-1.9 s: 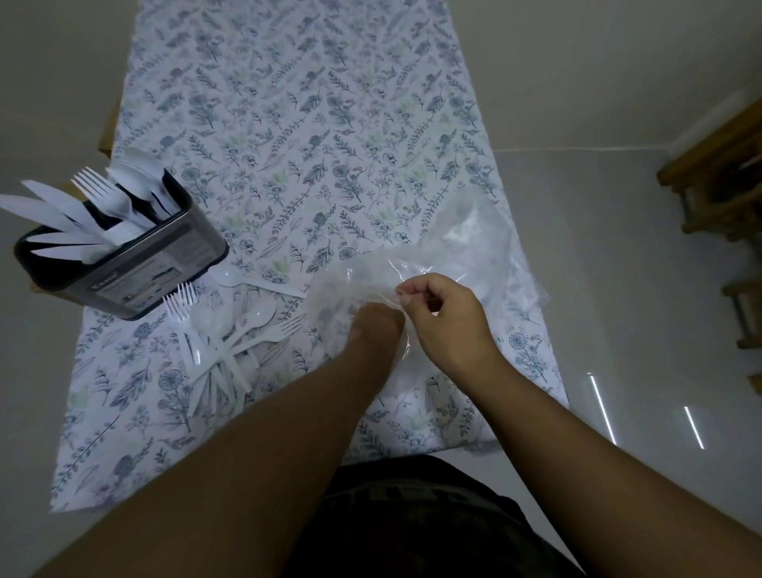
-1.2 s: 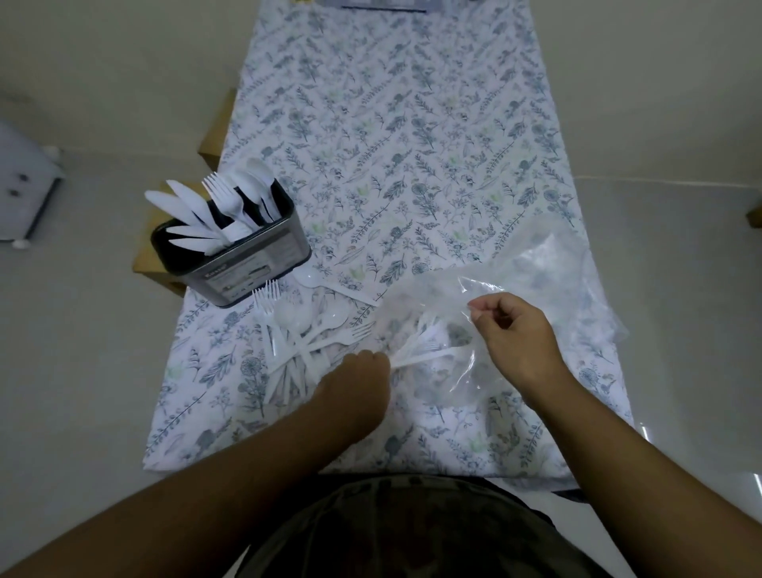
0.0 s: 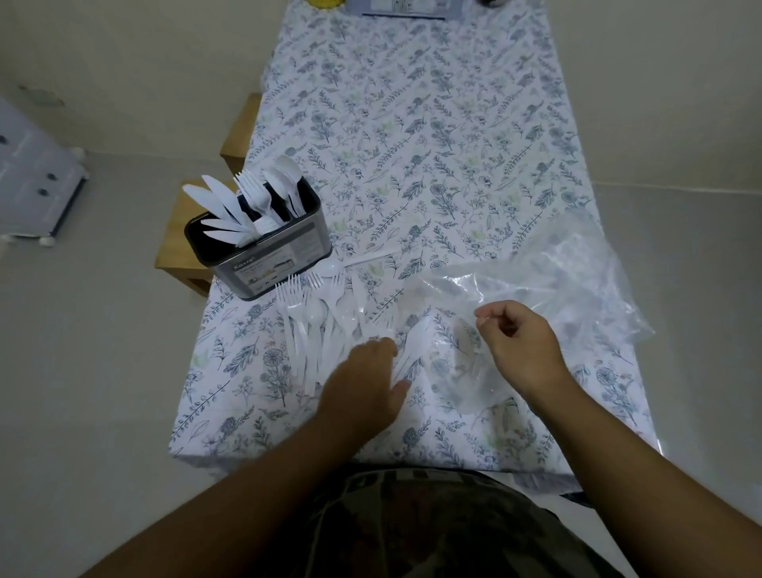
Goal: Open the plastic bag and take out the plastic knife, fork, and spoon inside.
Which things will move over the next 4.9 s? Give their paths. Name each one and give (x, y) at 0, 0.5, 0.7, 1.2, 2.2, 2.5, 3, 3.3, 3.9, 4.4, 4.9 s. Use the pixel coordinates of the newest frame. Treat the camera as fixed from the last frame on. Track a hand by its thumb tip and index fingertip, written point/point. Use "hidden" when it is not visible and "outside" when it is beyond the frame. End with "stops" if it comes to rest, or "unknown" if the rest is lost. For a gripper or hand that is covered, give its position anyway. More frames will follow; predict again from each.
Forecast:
small bunch of white plastic cutlery: hidden hidden hidden hidden hidden hidden (465, 358) (449, 353) (423, 358) (370, 329) (384, 307)
left hand: (409, 377)/(395, 354) (406, 363)/(402, 363) (467, 360)/(468, 347) (470, 347)/(463, 355) (497, 353)/(493, 380) (512, 366)/(495, 352) (470, 373)/(453, 343) (442, 354)/(447, 343) (411, 391)/(396, 389) (360, 368)/(347, 367) (437, 348)/(444, 321)
right hand: (485, 319)/(475, 314) (488, 321)/(482, 327) (494, 324)/(487, 328) (512, 322)/(502, 324) (507, 319)/(501, 325) (518, 314)/(511, 320) (500, 315)/(493, 322) (501, 314)/(492, 318) (487, 317)/(476, 316) (476, 326)/(465, 325) (494, 365)/(479, 360)

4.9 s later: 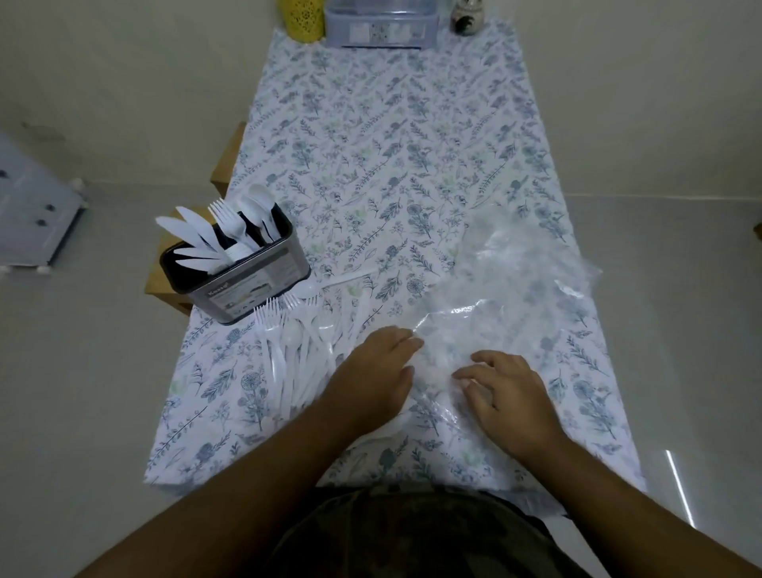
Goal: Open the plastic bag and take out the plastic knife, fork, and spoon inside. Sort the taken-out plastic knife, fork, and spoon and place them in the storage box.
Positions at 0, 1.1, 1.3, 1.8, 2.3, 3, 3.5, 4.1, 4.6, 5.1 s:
clear plastic bag: (494, 310) (463, 287) (459, 285) (461, 285) (461, 288) (458, 280) (395, 246) stops
pile of white plastic cutlery: (298, 352) (298, 352) (298, 352) (298, 352) (298, 352) (298, 352) (308, 328) (311, 330) (317, 345) (317, 345)
left hand: (410, 367)/(418, 340) (467, 335)/(445, 275) (457, 354)/(454, 306) (424, 396)/(432, 354) (441, 418)/(434, 367) (448, 407)/(434, 351) (358, 365)/(343, 338) (338, 369)/(315, 332) (273, 375)/(268, 369) (326, 429)/(298, 430)
right hand: (467, 382)/(454, 378) (483, 415)/(473, 380) (483, 393)/(481, 354) (484, 402)/(484, 366) (458, 419)/(469, 373) (442, 400)/(455, 352) (421, 356)/(419, 322) (370, 357)/(361, 317) (390, 365)/(382, 336) (373, 416)/(387, 387)

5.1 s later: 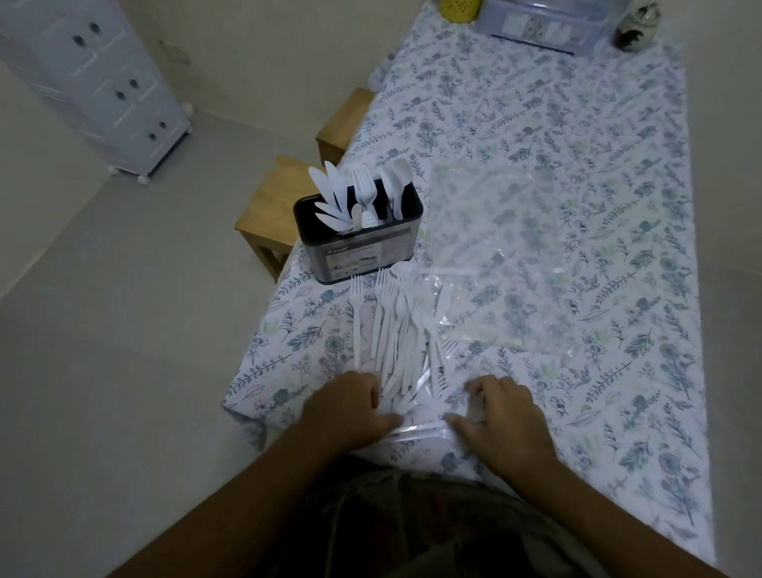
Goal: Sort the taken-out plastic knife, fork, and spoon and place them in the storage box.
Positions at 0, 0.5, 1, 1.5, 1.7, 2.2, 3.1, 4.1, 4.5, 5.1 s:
bunch of white plastic knives: (414, 433) (414, 433) (470, 428) (496, 427) (501, 422) (531, 414) (515, 393) (463, 379) (467, 389) (475, 392)
left hand: (401, 415)/(374, 407) (385, 394)/(379, 397) (441, 429)/(434, 407) (449, 434)/(438, 428) (451, 435)/(444, 428) (491, 429)/(487, 430) (448, 333)/(432, 330) (436, 390)/(423, 384) (392, 366)/(379, 365) (401, 361)/(386, 369)
right hand: (447, 418)/(466, 394) (497, 398)/(491, 395) (485, 415)/(485, 415) (529, 395)/(521, 388) (509, 409)/(508, 389) (483, 407)/(490, 434) (493, 389)/(481, 396) (452, 370)/(438, 376) (457, 392)/(447, 375) (463, 390)/(459, 384)

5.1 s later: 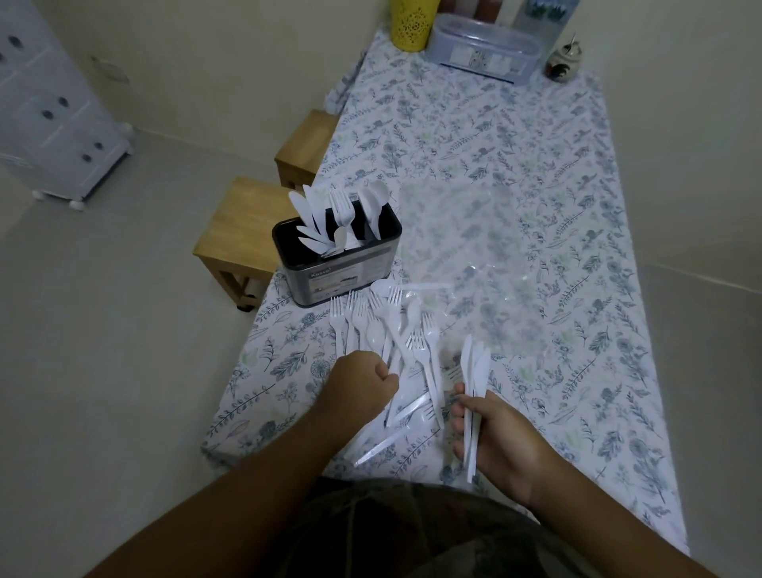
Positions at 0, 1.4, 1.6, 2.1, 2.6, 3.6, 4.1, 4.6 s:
pile of white plastic cutlery: (395, 346) (395, 346) (395, 346) (387, 346) (403, 366) (436, 359) stops
bunch of white plastic knives: (474, 403) (467, 402) (470, 401) (487, 403) (496, 415) (494, 411) (490, 410) (450, 395)
left hand: (391, 379)/(377, 389) (382, 390)/(362, 372) (359, 384)/(353, 379) (419, 402)/(414, 392) (385, 374)/(369, 334) (368, 348)/(351, 341) (351, 348)/(343, 364) (434, 400)/(423, 417)
right hand: (455, 401)/(451, 395) (450, 401)/(444, 395) (453, 401)/(447, 395) (468, 400)/(462, 389) (479, 410)/(474, 403) (477, 410)/(474, 405) (472, 409)/(469, 400) (434, 391)/(420, 388)

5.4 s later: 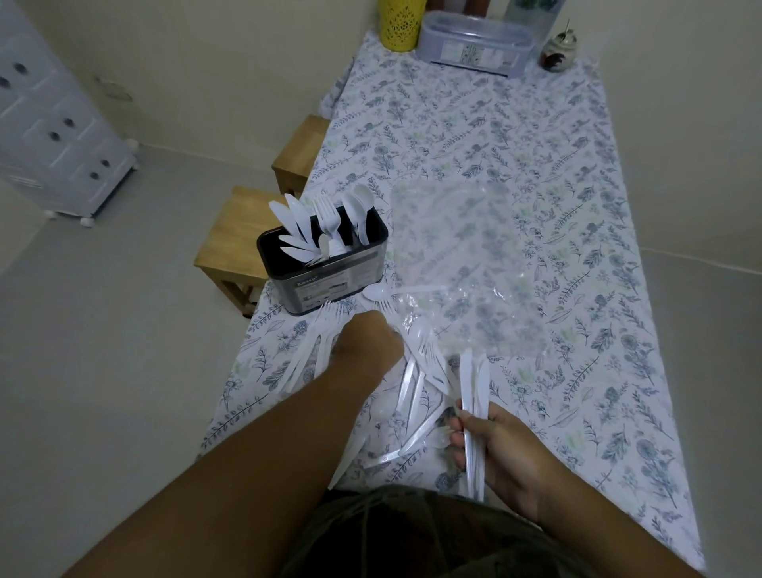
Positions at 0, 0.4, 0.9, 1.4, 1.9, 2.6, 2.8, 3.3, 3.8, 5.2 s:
pile of white plastic cutlery: (402, 369) (402, 369) (402, 369) (402, 369) (365, 373) (372, 369) (372, 369) (384, 358) (398, 366) (392, 372)
bunch of white plastic knives: (475, 415) (477, 415) (471, 396) (447, 407) (445, 408) (448, 423) (457, 434) (485, 439) (517, 416) (366, 324)
left hand: (389, 330)/(381, 336) (385, 349)/(376, 344) (375, 360)/(367, 378) (440, 425)/(432, 433) (369, 417)/(348, 362) (262, 406)/(268, 380) (317, 453)/(319, 425) (423, 413)/(425, 366) (427, 420)/(410, 369) (365, 351)/(363, 326)
right hand: (456, 416)/(451, 415) (457, 414)/(454, 412) (445, 405)/(437, 394) (429, 402)/(412, 405) (432, 409)/(431, 421) (443, 418)/(437, 424) (437, 417)/(433, 425) (468, 422)/(464, 446) (496, 403)/(488, 421) (376, 346)/(339, 333)

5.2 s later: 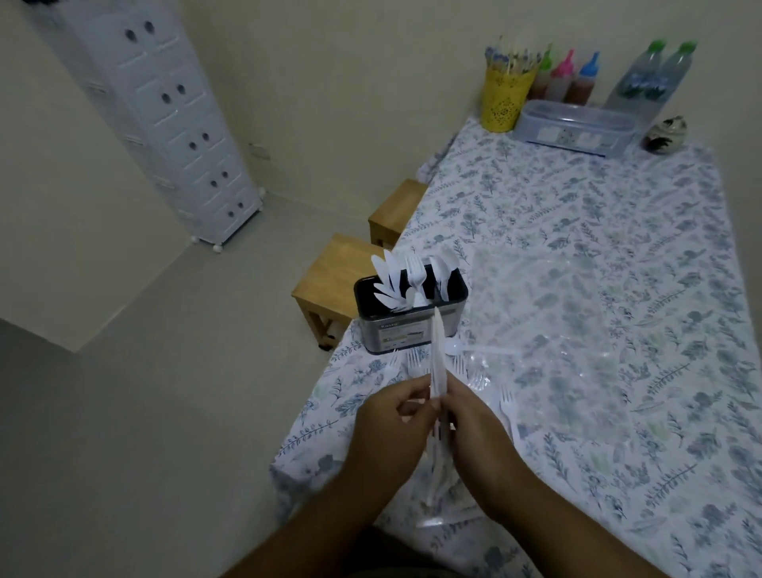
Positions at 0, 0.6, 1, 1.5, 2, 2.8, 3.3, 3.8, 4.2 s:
bunch of white plastic knives: (438, 372) (350, 264) (354, 245) (365, 286) (372, 280) stops
white plastic fork: hidden hidden hidden hidden hidden (510, 469) (499, 448) (503, 476) (499, 466)
white plastic fork: hidden (362, 375) (362, 375) (362, 375) (362, 375) (414, 369) (435, 384) (431, 388) (429, 386)
left hand: (433, 396)/(435, 373) (348, 285)/(346, 266) (353, 266)/(349, 257) (362, 300)/(361, 293) (382, 386)/(369, 383) (426, 376)/(411, 397) (476, 413)/(474, 420) (442, 414)/(431, 409) (438, 412)/(438, 407)
right hand: (444, 394)/(413, 374) (356, 283)/(351, 265) (357, 262)/(357, 251) (370, 293)/(379, 281) (442, 370)/(436, 368) (498, 439)/(495, 458) (491, 422)/(486, 409) (493, 451)/(487, 443) (491, 442)/(495, 431)

